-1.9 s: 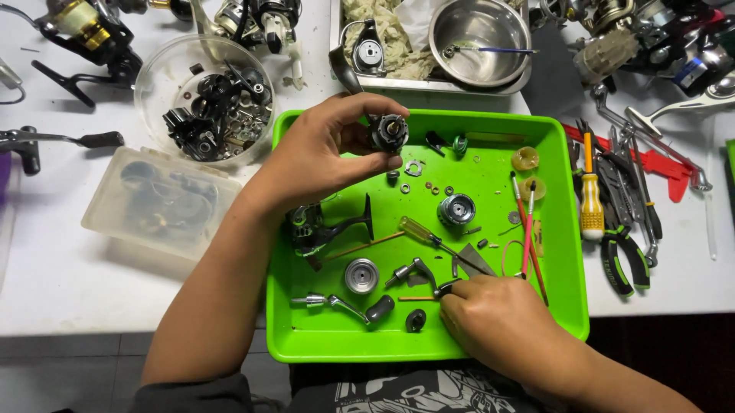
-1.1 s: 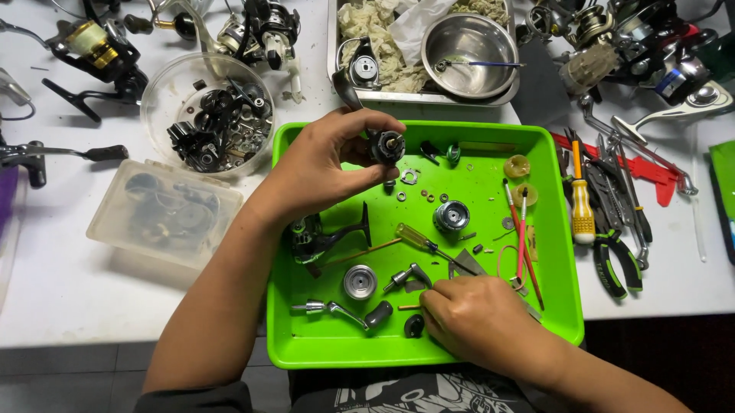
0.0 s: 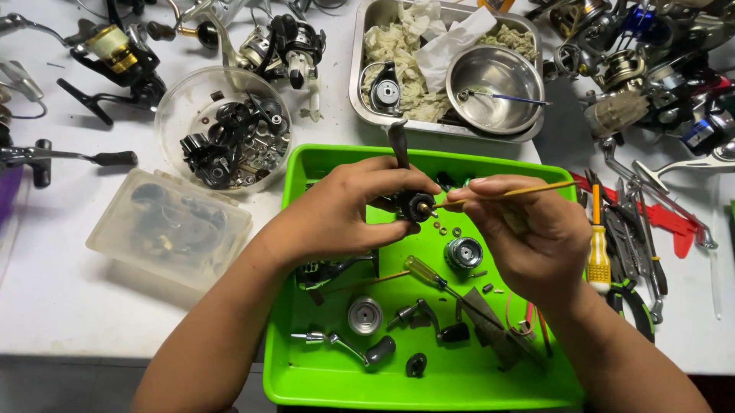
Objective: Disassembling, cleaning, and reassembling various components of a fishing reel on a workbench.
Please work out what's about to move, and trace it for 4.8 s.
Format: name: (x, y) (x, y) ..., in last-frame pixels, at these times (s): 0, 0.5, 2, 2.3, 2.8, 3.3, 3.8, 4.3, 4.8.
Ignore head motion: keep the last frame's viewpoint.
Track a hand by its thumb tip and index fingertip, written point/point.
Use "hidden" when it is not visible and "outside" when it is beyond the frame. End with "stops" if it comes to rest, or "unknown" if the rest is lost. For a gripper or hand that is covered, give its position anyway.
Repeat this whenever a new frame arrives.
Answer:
thin yellow wooden stick: (505, 194) (492, 208) (531, 195) (519, 184) (467, 206) (517, 189) (483, 197) (446, 216) (441, 222)
left hand: (405, 225)/(439, 190) (408, 229)/(438, 194) (395, 234)/(431, 209) (396, 233)/(429, 211) (395, 231)/(425, 207) (396, 229)/(427, 204) (397, 224)/(425, 196) (397, 230)/(426, 203) (394, 232)/(426, 209)
right hand: (469, 209)/(478, 186) (454, 211)/(462, 202) (491, 206)/(497, 188) (488, 199)/(479, 182) (452, 211)/(443, 200) (482, 195)/(468, 181) (447, 202)/(441, 182) (421, 215)/(421, 205) (423, 222)/(416, 210)

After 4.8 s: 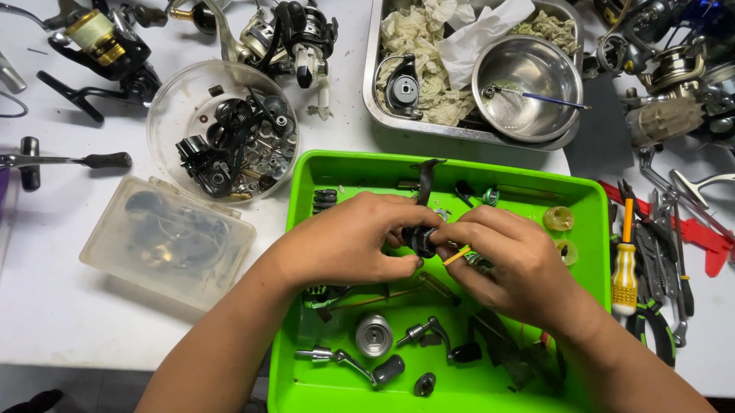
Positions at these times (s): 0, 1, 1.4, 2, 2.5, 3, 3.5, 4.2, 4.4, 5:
black fishing reel body with shaft: (420, 239) (424, 238) (425, 238) (427, 241) (428, 234) (427, 224) (428, 228) stops
thin yellow wooden stick: (463, 252) (509, 230) (511, 239) (507, 252) (540, 242) (520, 242) (518, 242) (513, 251) (509, 252) (500, 254)
left hand: (411, 260)/(447, 235) (410, 257)/(452, 230) (412, 256)/(452, 231) (412, 257)/(455, 231) (414, 253)/(457, 226) (424, 250)/(454, 216) (435, 253)/(456, 225) (435, 257)/(453, 226) stops
right hand: (442, 251)/(436, 238) (483, 233)/(466, 211) (483, 239)/(466, 221) (474, 253)/(458, 233) (509, 240)/(488, 218) (488, 242)/(471, 216) (487, 242)/(472, 215) (484, 252)/(475, 230) (478, 252)/(471, 228) (461, 250)/(459, 232)

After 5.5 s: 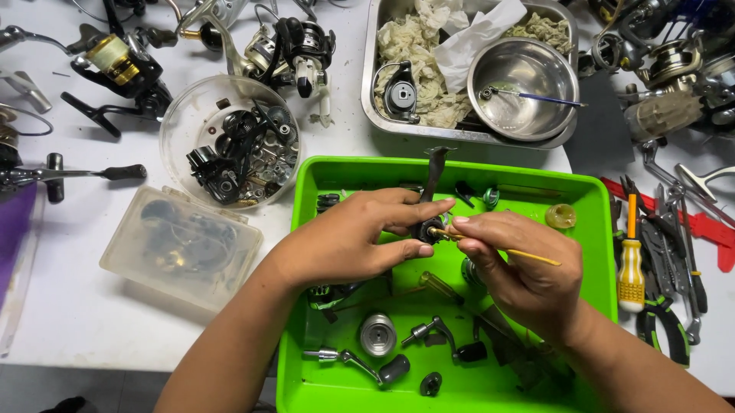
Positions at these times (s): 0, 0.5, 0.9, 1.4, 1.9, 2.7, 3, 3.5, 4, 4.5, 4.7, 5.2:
thin yellow wooden stick: (500, 249) (516, 238) (495, 258) (496, 253) (529, 187) (569, 228) (530, 232) (510, 238) (513, 242) (505, 255) (500, 244) (510, 214)
left hand: (430, 252)/(458, 203) (430, 250)/(452, 201) (429, 248)/(449, 205) (428, 246)/(445, 205) (428, 244)/(448, 199) (432, 253)/(453, 215) (418, 256)/(458, 214) (419, 259)/(459, 213) (415, 258)/(459, 218) (415, 256)/(460, 222) (420, 262)/(456, 220) (435, 264)/(453, 221)
right hand: (465, 246)/(460, 229) (475, 239)/(467, 221) (456, 252)/(455, 238) (455, 246)/(454, 235) (523, 210)/(522, 155) (540, 229)/(519, 219) (489, 239)/(498, 230) (465, 241)/(473, 231) (468, 245)/(479, 237) (457, 250)/(464, 246) (458, 242)/(464, 235) (467, 226)/(475, 217)

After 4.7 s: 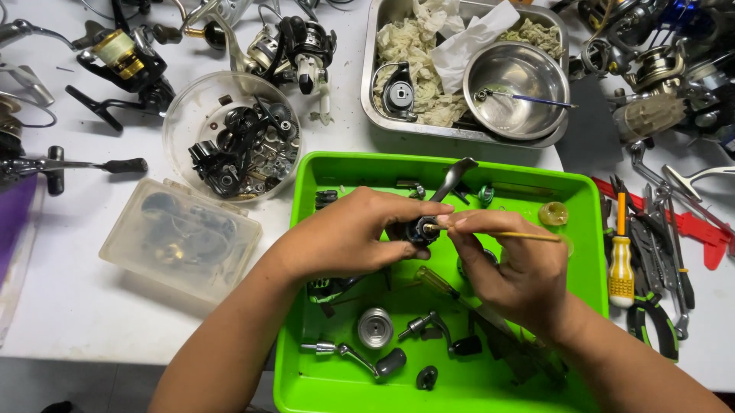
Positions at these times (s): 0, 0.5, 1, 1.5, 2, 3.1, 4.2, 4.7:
black fishing reel body with shaft: (420, 228) (419, 222) (417, 220) (417, 217) stops
thin yellow wooden stick: (494, 233) (504, 205) (501, 199) (504, 197) (512, 206) (508, 221) (469, 234) (462, 233)
left hand: (417, 253)/(452, 212) (431, 253)/(448, 213) (436, 247)/(411, 233) (434, 248)/(430, 212) (429, 252)/(439, 209) (412, 238)/(452, 194) (407, 235)/(432, 196) (407, 234)/(432, 197)
right hand: (453, 232)/(459, 225) (463, 218)/(470, 208) (461, 212)/(467, 203) (466, 209)/(471, 201) (473, 216)/(481, 207) (469, 227)/(475, 219) (440, 224)/(447, 218) (439, 223)/(448, 222)

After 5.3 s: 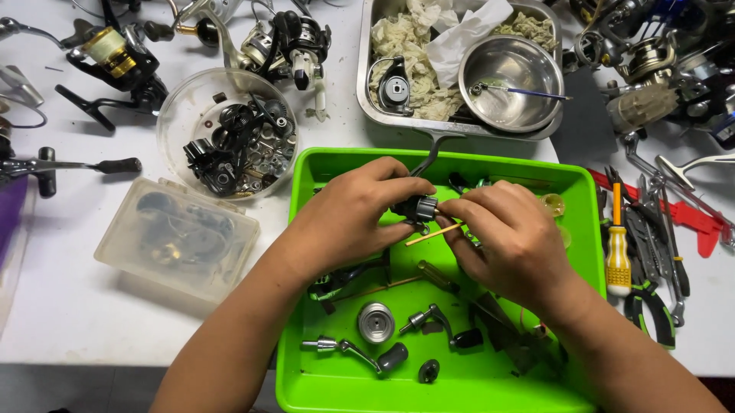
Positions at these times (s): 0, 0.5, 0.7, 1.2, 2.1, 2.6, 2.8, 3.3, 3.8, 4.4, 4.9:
thin yellow wooden stick: (458, 226) (454, 228) (453, 225) (459, 224) (455, 226) (453, 225) (454, 224) (456, 223) (457, 225) (546, 188) (516, 209)
left hand: (405, 227)/(429, 188) (405, 226)/(430, 188) (406, 226)/(430, 189) (406, 227)/(430, 188) (406, 228)/(431, 189) (407, 227)/(430, 189) (406, 226)/(429, 189) (406, 226)/(430, 188) (408, 225)/(430, 187) (421, 226)/(437, 186) (423, 228)/(444, 183)
right hand: (442, 218)/(444, 208) (444, 217)/(447, 210) (441, 217)/(446, 209) (446, 218)/(448, 207) (443, 215)/(450, 210) (442, 215)/(448, 212) (444, 216)/(448, 210) (443, 216)/(445, 209) (444, 215)/(447, 209) (508, 192)/(491, 180) (473, 208)/(466, 199)

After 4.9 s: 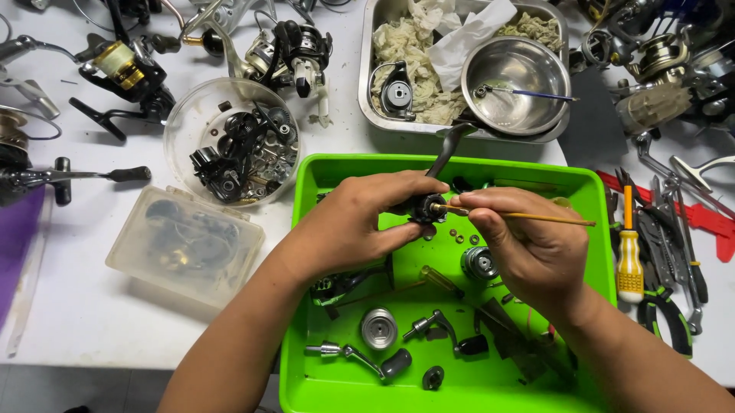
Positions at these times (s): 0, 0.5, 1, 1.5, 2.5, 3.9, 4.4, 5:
black fishing reel body with shaft: (426, 206) (428, 212) (427, 206) (416, 205) (421, 211) (415, 198) (419, 201) (401, 176)
thin yellow wooden stick: (517, 215) (514, 232) (526, 209) (501, 225) (473, 235) hidden hidden (566, 207)
left hand: (423, 234)/(443, 188) (422, 237)/(447, 195) (426, 234)/(444, 189) (414, 229)/(430, 190) (409, 231)/(430, 196) (413, 220)/(431, 182) (411, 215)/(430, 179) (414, 199)/(419, 159)
right hand: (473, 213)/(466, 204) (468, 222)/(461, 218) (488, 209)/(471, 201) (470, 218)/(466, 199) (443, 218)/(450, 213) unknown

